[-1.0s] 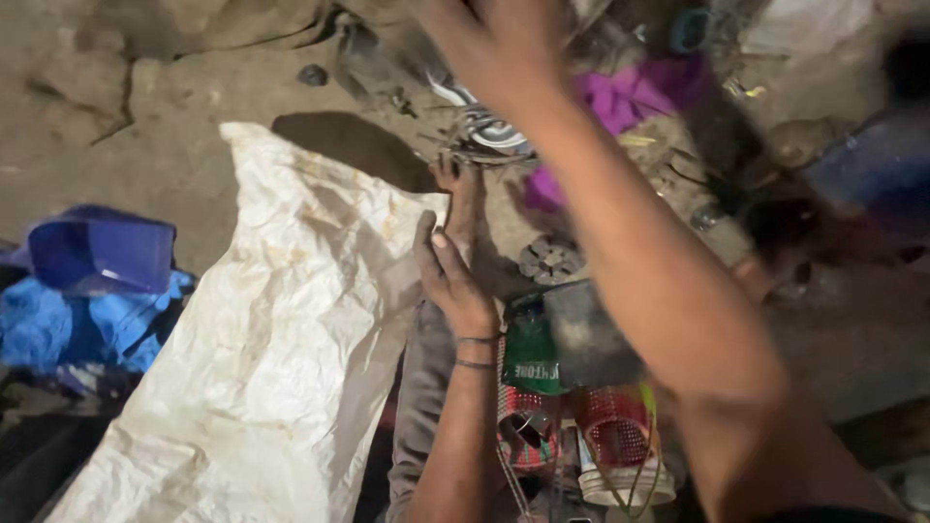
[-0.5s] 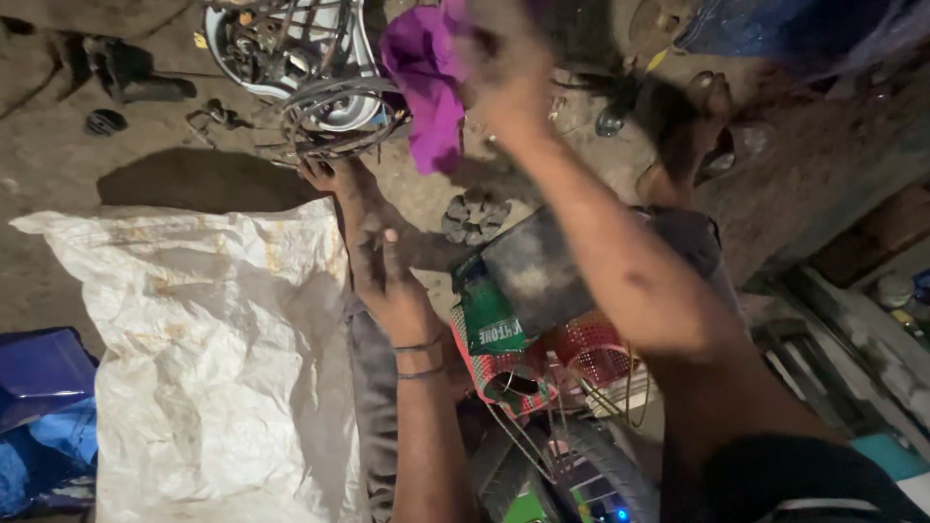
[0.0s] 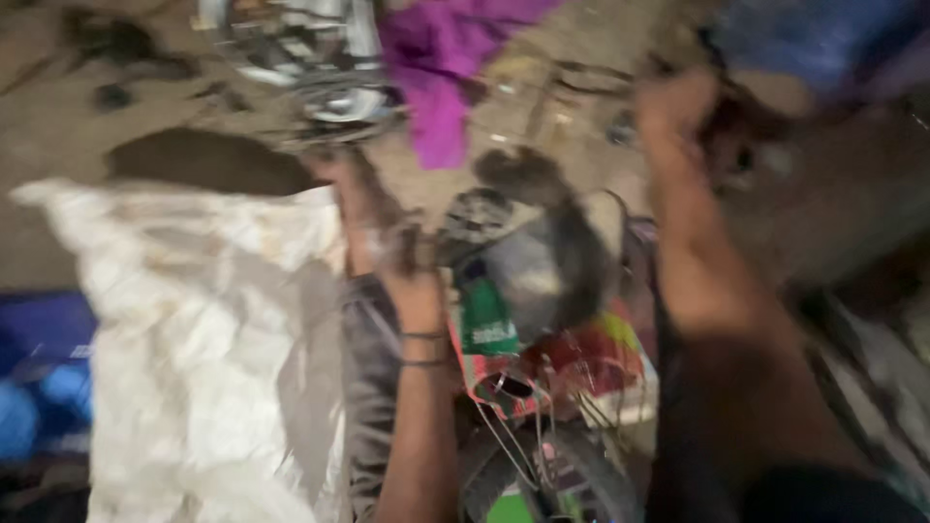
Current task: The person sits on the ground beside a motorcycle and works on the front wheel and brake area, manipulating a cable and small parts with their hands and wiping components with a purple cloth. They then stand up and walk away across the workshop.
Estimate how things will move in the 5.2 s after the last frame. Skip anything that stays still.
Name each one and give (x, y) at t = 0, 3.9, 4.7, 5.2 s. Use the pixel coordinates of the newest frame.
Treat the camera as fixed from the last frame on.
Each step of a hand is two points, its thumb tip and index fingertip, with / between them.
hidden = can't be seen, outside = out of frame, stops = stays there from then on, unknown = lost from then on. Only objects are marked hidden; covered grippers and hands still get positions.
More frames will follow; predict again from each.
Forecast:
left hand: (428, 233)/(422, 223) (462, 229)/(462, 223) (457, 236)/(457, 224) (460, 242)/(459, 227)
right hand: (648, 39)/(680, 38) outside (291, 23)/(308, 18) unknown

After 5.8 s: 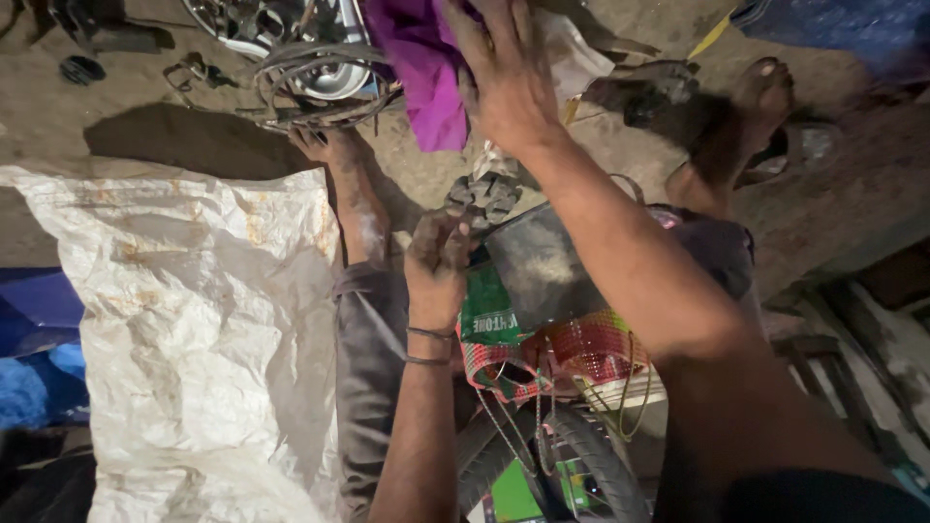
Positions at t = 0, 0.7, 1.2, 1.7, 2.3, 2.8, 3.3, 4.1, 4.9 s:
purple cloth: (424, 70) (441, 215) (492, 280) (515, 272) (517, 261) (527, 253) (555, 191) (452, 184) (643, 170)
whitish plastic wrapper: (570, 61) (570, 61) (462, 229) (475, 236) (461, 231) (474, 224) (551, 238) (494, 215) (741, 203)
flat brass strip: (568, 110) (568, 110) (568, 110) (614, 136) (663, 163) hidden hidden hidden hidden
left hand: (462, 229)/(463, 221) (428, 243)/(427, 226) (474, 242)/(456, 221) (480, 248)/(468, 238) (466, 239)/(461, 235) (471, 236)/(470, 226) (507, 261)/(503, 220) (488, 236)/(475, 202) (456, 214)/(451, 198)
right hand: (475, 67)/(464, 9) (518, 140)/(544, 110) (485, 242)/(492, 227) (552, 110)/(582, 101) (658, 190)/(658, 151) outside (617, 86)/(697, 37) outside (664, 160)/(686, 122)

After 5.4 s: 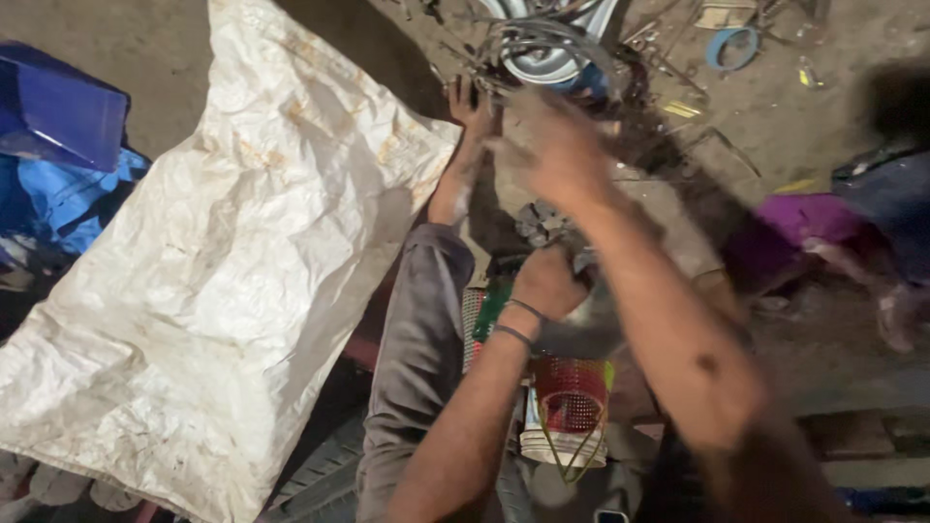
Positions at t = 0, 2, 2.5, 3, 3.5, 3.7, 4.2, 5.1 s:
dark tubular metal part: hidden hidden hidden hidden (553, 25) (584, 50) (569, 36) (588, 64)
left hand: (591, 269)/(586, 245) (573, 231)/(563, 216) (578, 242)/(569, 220) (577, 248)/(567, 225) (583, 250)/(573, 228) (576, 255)/(573, 227) stops

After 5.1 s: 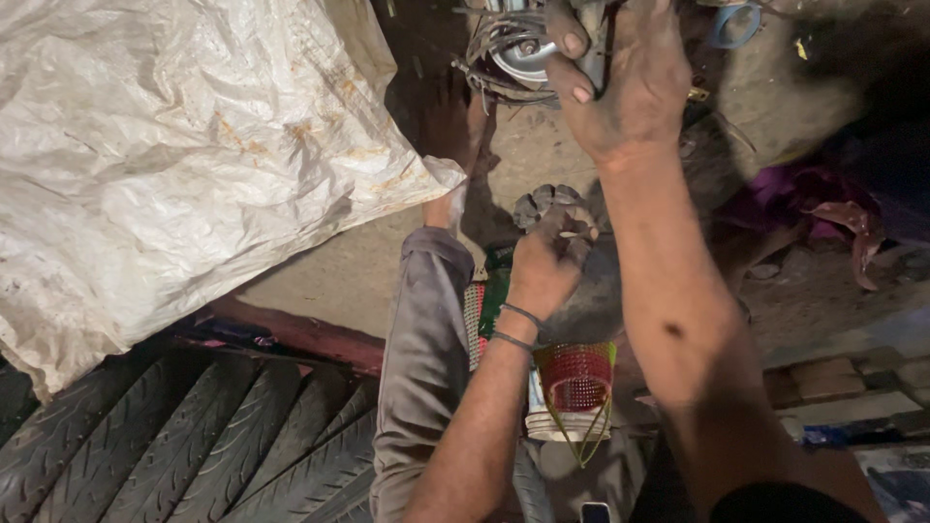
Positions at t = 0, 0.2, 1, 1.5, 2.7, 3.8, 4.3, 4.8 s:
coiled cable bundle: (509, 58) (509, 58) (509, 58) (509, 58) (580, 93) (650, 106) (735, 107) (726, 70)
grey cable with bent metal end: hidden hidden hidden hidden (514, 124) (542, 145) (552, 151) (561, 162)
left hand: (585, 238)/(582, 216) (587, 238)/(580, 214) (581, 236)/(576, 208) (579, 255)/(568, 239) (588, 241)/(576, 220) (541, 203)/(538, 206) (529, 200)/(531, 190) (559, 220)/(557, 198)
right hand: outside outside/(617, 20) outside outside (634, 73)/(636, 66) (682, 133)/(679, 125) (792, 114)/(780, 102) (563, 143)/(562, 125)

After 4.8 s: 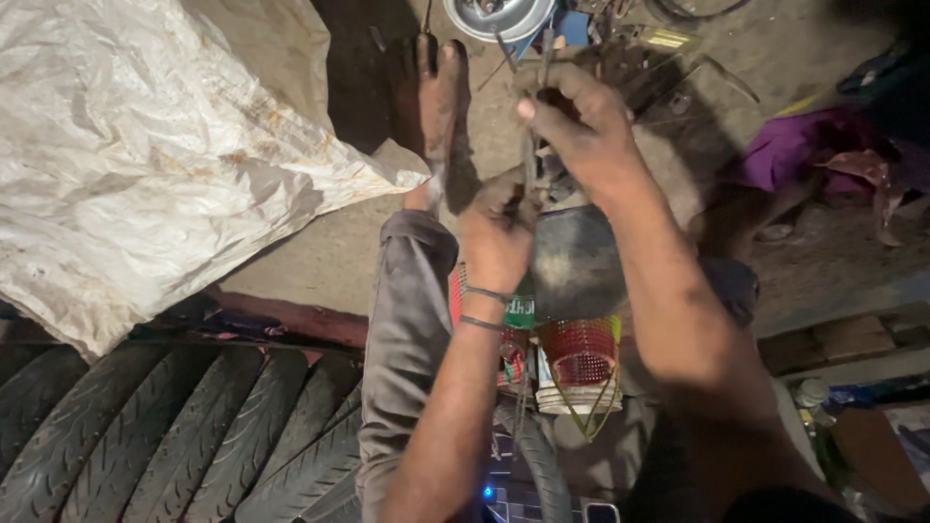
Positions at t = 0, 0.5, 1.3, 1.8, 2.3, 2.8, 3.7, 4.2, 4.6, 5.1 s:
grey cable with bent metal end: (532, 131) (567, 118) (524, 221) (525, 215) (528, 214) (529, 214) (555, 203) (559, 205) (559, 211) (581, 231)
left hand: (535, 194)/(532, 170) (481, 169)/(490, 138) (475, 160)/(479, 145) (492, 157)/(501, 148) (496, 160)/(512, 148) (503, 162)/(507, 140) (524, 176)/(528, 162) (514, 172)/(525, 165) (485, 168)/(492, 158) (555, 203)/(548, 211)
right hand: (531, 110)/(528, 89) (685, 56)/(662, 53) (551, 220)/(554, 229) (546, 226)/(538, 227) (546, 218)/(539, 220) (543, 209)/(540, 216) (576, 163)/(557, 161) (597, 141)/(558, 150) (602, 145)/(569, 147) (579, 106)/(569, 91)

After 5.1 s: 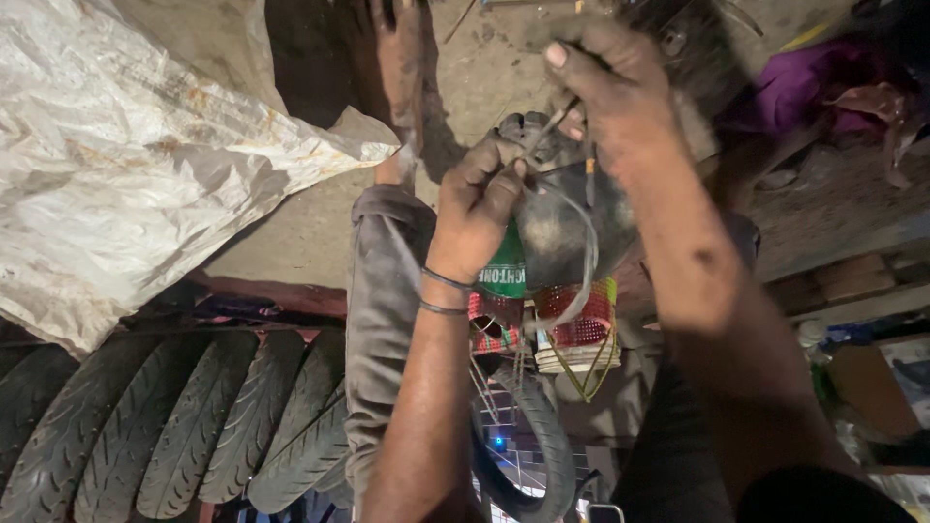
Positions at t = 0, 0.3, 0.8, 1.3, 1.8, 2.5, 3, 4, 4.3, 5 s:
grey cable with bent metal end: (559, 196) (536, 222) (521, 244) (513, 251) (505, 253) (507, 247) (507, 250) (505, 240) stops
left hand: (530, 167)/(524, 176) (513, 147)/(494, 159) (530, 188)/(528, 143) (529, 174)/(530, 169) (516, 181)/(517, 150) (518, 176)/(524, 157) (524, 160)/(532, 169) (504, 147)/(538, 163) (491, 141)/(521, 168) (441, 141)/(457, 163)
right hand: (549, 53)/(538, 36) (525, 87)/(519, 84) (508, 135)/(515, 128) (539, 113)/(546, 99) (547, 126)/(552, 118) (538, 138)/(547, 132) (535, 148)/(537, 143) (544, 100)/(549, 100) (549, 96)/(542, 93) (494, 205)/(506, 207)

